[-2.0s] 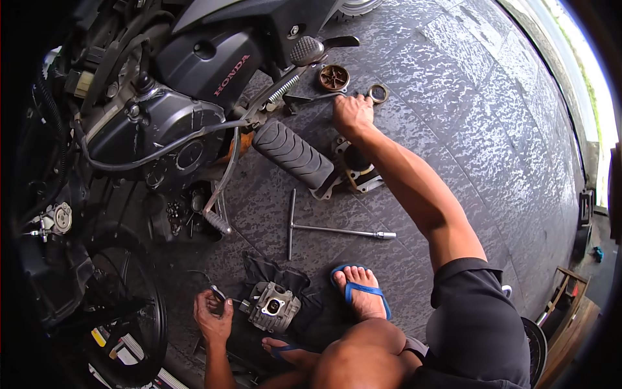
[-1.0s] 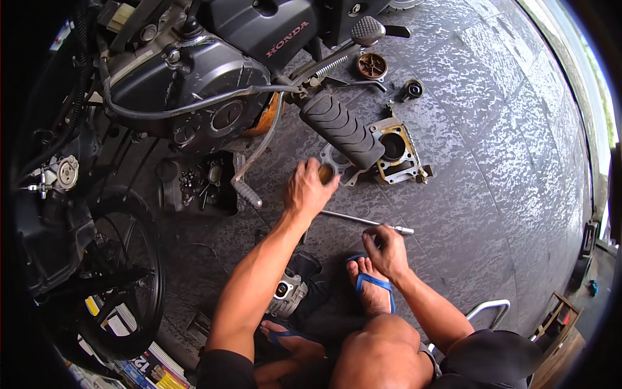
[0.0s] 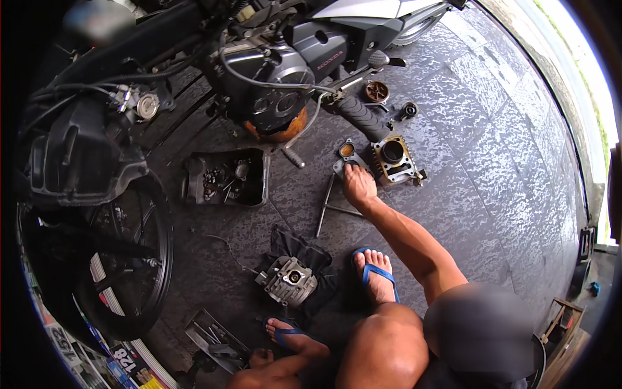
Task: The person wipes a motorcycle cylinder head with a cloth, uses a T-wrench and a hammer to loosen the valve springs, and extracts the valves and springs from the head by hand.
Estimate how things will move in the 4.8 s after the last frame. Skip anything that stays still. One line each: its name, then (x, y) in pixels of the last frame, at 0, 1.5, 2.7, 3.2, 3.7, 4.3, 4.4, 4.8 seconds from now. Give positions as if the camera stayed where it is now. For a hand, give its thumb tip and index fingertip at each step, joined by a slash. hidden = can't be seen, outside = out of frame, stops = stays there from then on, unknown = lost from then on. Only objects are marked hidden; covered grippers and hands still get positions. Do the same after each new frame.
left hand: (269, 343)/(264, 344) (266, 322)/(265, 323) outside outside (93, 342)/(97, 347) (66, 240)/(71, 245) (64, 213)/(69, 219) (54, 103)/(53, 106)
right hand: (349, 178)/(350, 172) (339, 234)/(336, 229) (229, 269)/(244, 260) (94, 333)/(101, 322) (48, 240)/(51, 247) (42, 132)/(48, 134) (65, 111)/(71, 113) (161, 42)/(160, 50)

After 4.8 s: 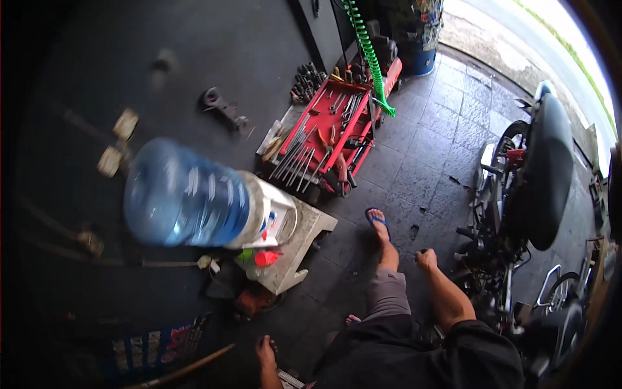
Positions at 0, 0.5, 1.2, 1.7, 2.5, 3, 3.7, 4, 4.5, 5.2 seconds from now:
ball-peen hammer with black grip: hidden (333, 202) (409, 198) hidden hidden outside hidden (567, 345) (544, 278) (526, 263)
left hand: (268, 339)/(271, 342) (301, 330)/(304, 339) (292, 319)/(298, 325) (391, 371)/(399, 365) (387, 368)/(380, 365) (453, 382)/(448, 379) outside (523, 341)/(519, 343) (478, 383)/(479, 385) (484, 313)/(481, 312)
right hand: (413, 252)/(414, 257) (347, 203)/(360, 202) (414, 207)/(418, 209) (269, 325)/(276, 322) outside outside unknown

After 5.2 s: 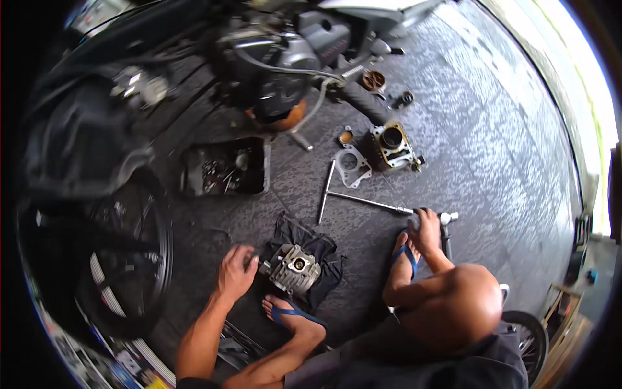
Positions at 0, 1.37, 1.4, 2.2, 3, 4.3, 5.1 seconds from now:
steel T-handle wrench: (360, 200) (299, 219) (330, 217) (343, 227) (302, 243) (297, 268) (312, 259)
ball-peen hammer with black grip: (446, 231) (446, 231) (446, 231) (451, 228) (436, 247) (374, 259) (470, 255)
left hand: (259, 262)/(255, 254) (293, 249)/(301, 265) (324, 249)/(322, 259) (339, 232)/(334, 238) (326, 251)/(319, 253) (328, 253)/(326, 250) (330, 247)/(321, 249)
right hand: (414, 222)/(419, 209) (382, 236)/(386, 218) (399, 229)/(405, 211) (444, 244)/(453, 246) (424, 291)/(427, 269) (392, 304)/(396, 272) (440, 338)/(434, 276)

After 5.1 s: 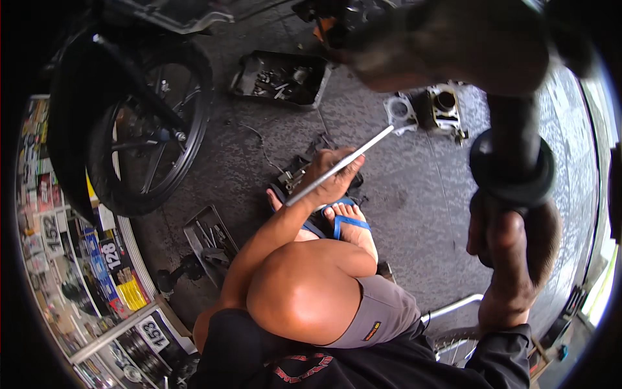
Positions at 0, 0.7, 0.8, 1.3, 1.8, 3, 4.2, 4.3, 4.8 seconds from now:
grey finned cylinder head: (299, 179) (299, 179) (299, 179) (299, 179) (304, 178) (343, 193) (287, 209) (287, 210) (281, 218)
steel T-handle wrench: (340, 165) (344, 146) (340, 141) (318, 147) (395, 187) (403, 161) stops
ball-peen hammer with black grip: (510, 126) (462, 169) (446, 186) (438, 219) stops
dark coiled valve spring: hidden hidden hidden hidden hidden hidden (374, 179) (373, 179) (385, 169)
left hand: (361, 161)/(350, 165) (352, 138)/(341, 152) (348, 135)/(337, 152) (330, 111)/(323, 143) (295, 178)/(298, 182) (346, 193)/(321, 191) (262, 180)/(258, 147) (261, 179)/(257, 147) (228, 178)/(224, 170)
right hand: (482, 211)/(472, 163) (456, 199)/(450, 199) (443, 211)/(447, 210) (403, 211)/(422, 190) (412, 202)/(417, 206) (350, 170)/(336, 173) (381, 163)/(337, 168) (378, 160)/(336, 167) (376, 150)/(370, 154)

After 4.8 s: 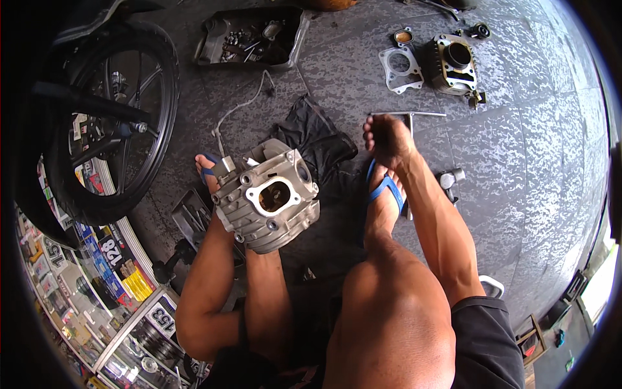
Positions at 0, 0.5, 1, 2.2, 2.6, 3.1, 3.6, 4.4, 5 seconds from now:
grey finned cylinder head: (266, 199) (278, 202) (284, 192) (285, 197) (285, 194) (254, 213) (271, 199) (283, 182) (301, 163)
dark coiled valve spring: (387, 139) (388, 82) (391, 93) stops
thin-stemmed engine valve: hidden hidden hidden hidden hidden (327, 163) (365, 162) (390, 154) (398, 154)
left hand: (196, 167)/(197, 153) (196, 154)/(198, 158) (215, 147)/(225, 138) (190, 168)/(201, 141) (191, 162)/(204, 135) (221, 186)/(247, 153) (228, 160)/(265, 152) (303, 180)/(300, 171) (342, 147)/(339, 139)
right hand: (376, 113)/(369, 118) (380, 94)/(383, 83) (323, 195)/(326, 148) (315, 189)/(305, 167) (318, 194)/(313, 179) (329, 169)/(327, 166) (362, 173)/(348, 165) (381, 163)/(373, 167) (386, 163)/(388, 153)

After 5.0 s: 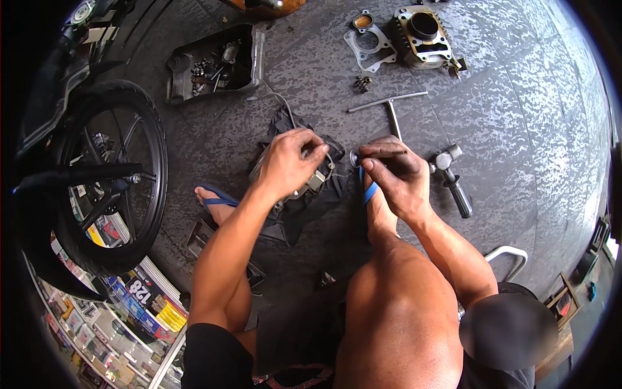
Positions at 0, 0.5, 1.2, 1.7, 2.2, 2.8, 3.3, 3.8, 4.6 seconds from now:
steel T-handle wrench: (395, 124) (395, 124) (395, 124) (395, 124) (395, 124) (376, 122) (196, 241) (304, 150) (296, 167)
ball-peen hammer with black grip: (451, 179) (451, 179) (451, 179) (451, 179) (451, 179) (451, 179) (451, 179) (451, 182) (496, 223)
thin-stemmed engine valve: (374, 155) (377, 187) (447, 98) (446, 100) (446, 100) (446, 100) (446, 100) (446, 100) hidden
left hand: (322, 154)/(319, 146) (348, 191)/(341, 184) (261, 154)/(265, 151) (281, 169)/(281, 166) (299, 155)/(303, 156) (316, 147)/(323, 150) (182, 214)/(217, 229) (340, 139)/(328, 153) (323, 146)/(304, 168)
right hand: (366, 165)/(365, 154) (360, 190)/(363, 175) (441, 99)/(445, 96) (415, 150)/(422, 151) (411, 153)/(420, 154) (390, 146)/(398, 141) (458, 187)/(464, 179) (446, 184)/(458, 174) (461, 190)/(464, 185)

